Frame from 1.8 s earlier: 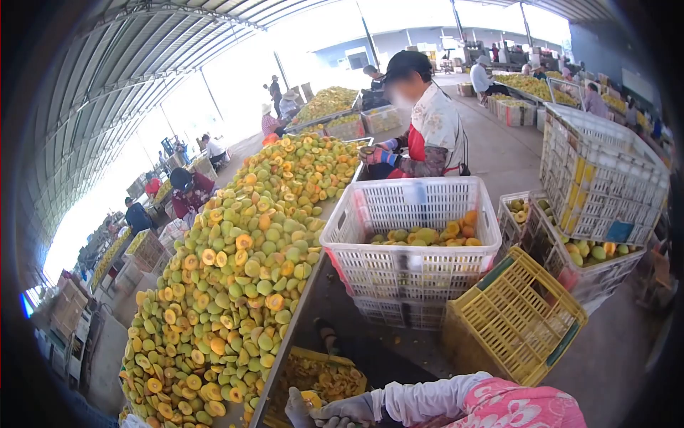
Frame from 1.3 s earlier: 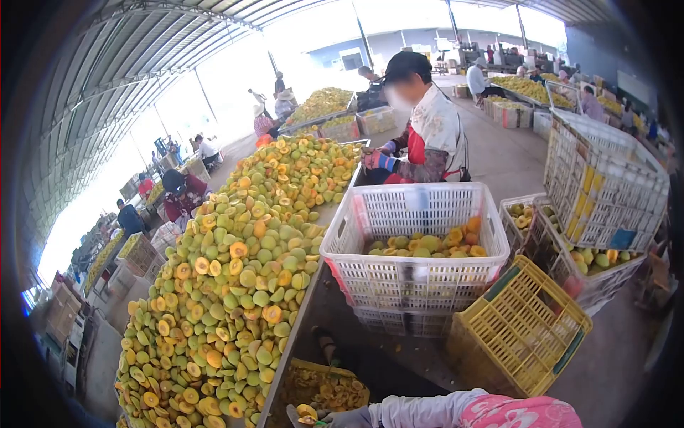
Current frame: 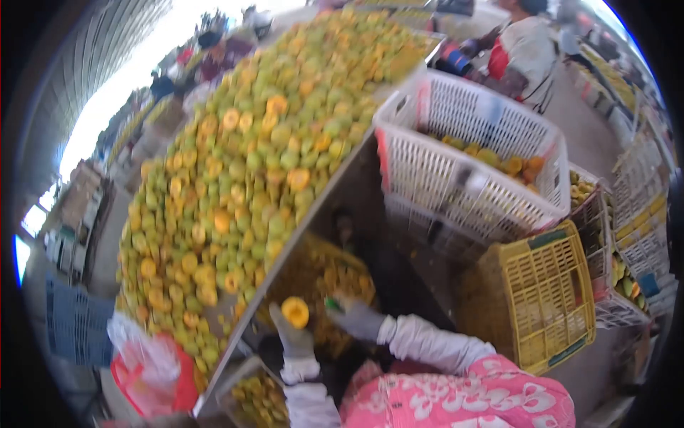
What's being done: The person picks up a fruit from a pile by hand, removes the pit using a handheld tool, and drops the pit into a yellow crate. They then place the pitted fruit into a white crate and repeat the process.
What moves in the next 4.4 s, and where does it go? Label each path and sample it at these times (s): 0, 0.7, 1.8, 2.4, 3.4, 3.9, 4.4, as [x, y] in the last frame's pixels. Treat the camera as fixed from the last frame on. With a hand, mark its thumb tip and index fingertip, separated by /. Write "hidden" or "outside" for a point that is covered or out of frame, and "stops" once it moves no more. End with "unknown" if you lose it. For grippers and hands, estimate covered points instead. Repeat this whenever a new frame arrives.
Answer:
peach half: [295, 312] [308, 323] hidden hidden hidden hidden hidden
left hand: [282, 310]/[288, 299] [284, 313]/[309, 311] [212, 297]/[198, 288] [231, 298]/[230, 292] unknown
right hand: [326, 310]/[332, 306] [328, 324]/[336, 317] [330, 315]/[338, 315] [322, 322]/[329, 316] unknown

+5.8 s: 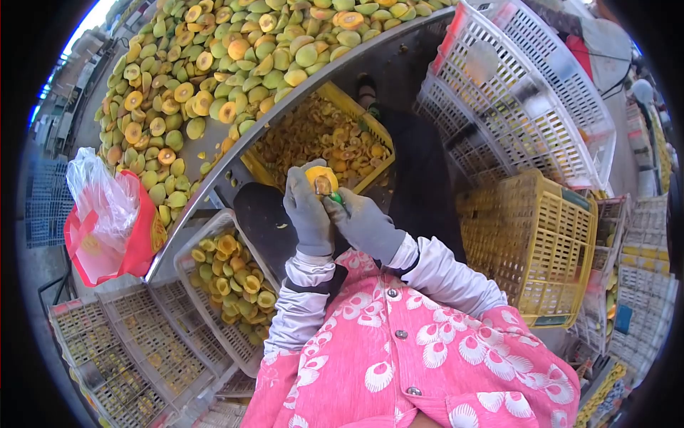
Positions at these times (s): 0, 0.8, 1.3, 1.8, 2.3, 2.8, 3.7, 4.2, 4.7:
green-handled pitting tool: [333, 196] [318, 182] [309, 164] [320, 167] [311, 150] [287, 173] [283, 198] [287, 195] [305, 161]
peach half: [321, 181] [297, 169] [294, 168] hidden hidden hidden hidden hidden hidden
peach half: [227, 112] [227, 112] [227, 112] [227, 112] [220, 117] [260, 165] [256, 188] [285, 185] [278, 164]
left hand: [289, 170]/[318, 164] [274, 164]/[298, 157] [276, 158]/[288, 154] [197, 180]/[191, 174] [219, 114]/[220, 112] [233, 158]/[252, 136] [214, 194]/[247, 164] [267, 147]/[298, 173] [248, 149]/[289, 147]
right hand: [322, 200]/[330, 203] [315, 166]/[313, 196] [311, 173]/[321, 165] [317, 169]/[329, 167] [308, 157]/[314, 156] [277, 181]/[287, 175] [275, 209]/[286, 198] [284, 198]/[294, 236] [301, 166]/[302, 195]

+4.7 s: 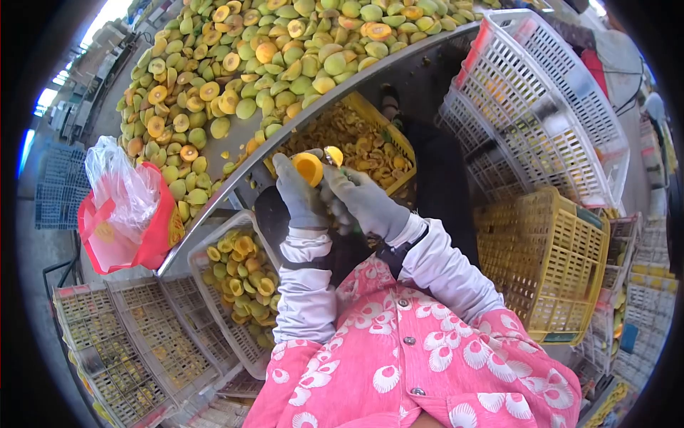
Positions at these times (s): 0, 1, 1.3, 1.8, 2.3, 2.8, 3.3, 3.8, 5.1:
green-handled pitting tool: [335, 168] [367, 174] [345, 159] [333, 161] [332, 164] [329, 172] [325, 179] [337, 176] [337, 161]
peach half: [220, 127] [221, 123] [245, 112] [318, 143] [317, 148] [313, 150] [305, 155] [323, 154] [313, 161]
left hand: [278, 152]/[318, 153] [230, 121]/[213, 116] [237, 104]/[245, 107] [279, 120]/[326, 123] [291, 119]/[328, 140] [299, 135]/[319, 130] [279, 147]/[299, 115] [300, 127]/[339, 135] [289, 144]/[309, 143]
right hand: [331, 172]/[329, 201] [354, 176]/[362, 183] [341, 163]/[346, 165] [326, 165]/[338, 160] [325, 175]/[336, 170] [318, 172]/[324, 174] [309, 183]/[304, 200] [322, 182]/[330, 204] [334, 172]/[345, 167]

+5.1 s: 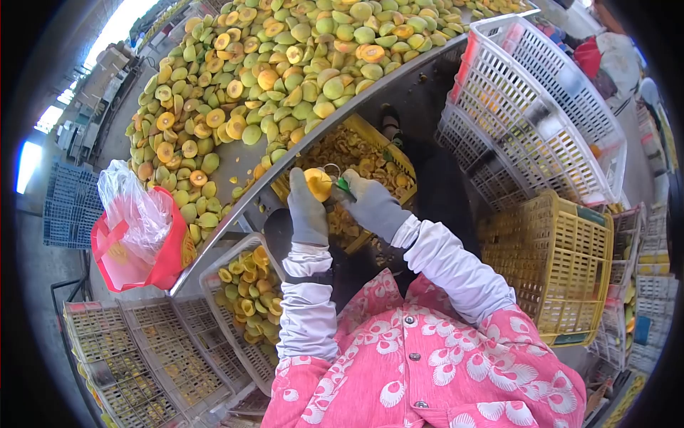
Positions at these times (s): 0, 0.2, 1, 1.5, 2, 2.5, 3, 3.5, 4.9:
green-handled pitting tool: [340, 183] [350, 182] [370, 187] [365, 193] [366, 186] [322, 177] [333, 191] [333, 195] [330, 207]
peach half: [317, 184] [313, 185] [275, 256] hidden hidden hidden hidden hidden hidden
peach half: hidden hidden hidden hidden [223, 117] [273, 153] [312, 178] [316, 180] [330, 188]
peach pit: hidden hidden hidden hidden hidden [273, 154] [317, 180] [319, 184] [327, 195]
left hand: [294, 168]/[313, 166] [289, 173]/[312, 175] [263, 248]/[272, 244] [232, 250]/[238, 246] [231, 118]/[217, 117] [269, 154]/[270, 149] [298, 171]/[311, 154] [284, 176]/[308, 154] [296, 168]/[338, 165]
right hand: [338, 193]/[347, 188] [342, 194]/[353, 187] [361, 190]/[373, 183] [357, 201]/[366, 196] [359, 191]/[364, 193] [317, 184]/[324, 185] [323, 194]/[323, 187] [321, 201]/[333, 207] [340, 198]/[351, 234]

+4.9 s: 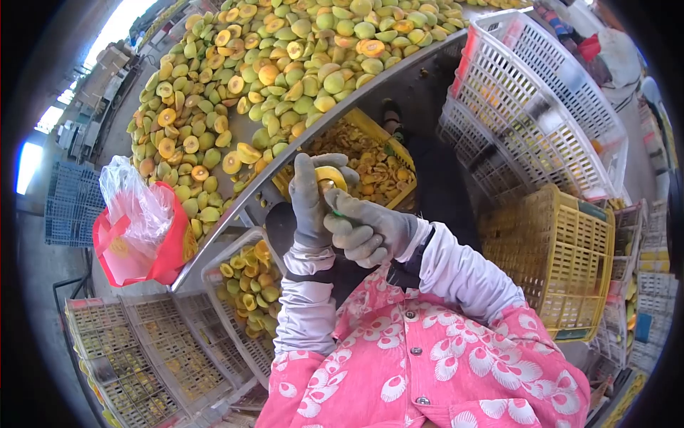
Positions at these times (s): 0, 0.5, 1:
green-handled pitting tool: [330, 198] [353, 178] [363, 173]
peach half: [330, 180] [303, 179] [255, 257]
peach pit: [327, 186] [343, 167] [355, 158]
left hand: [297, 160]/[338, 157] [285, 174]/[297, 161] [251, 245]/[252, 235]
right hand: [340, 189]/[351, 225] [346, 184]/[349, 189] [350, 176]/[350, 182]

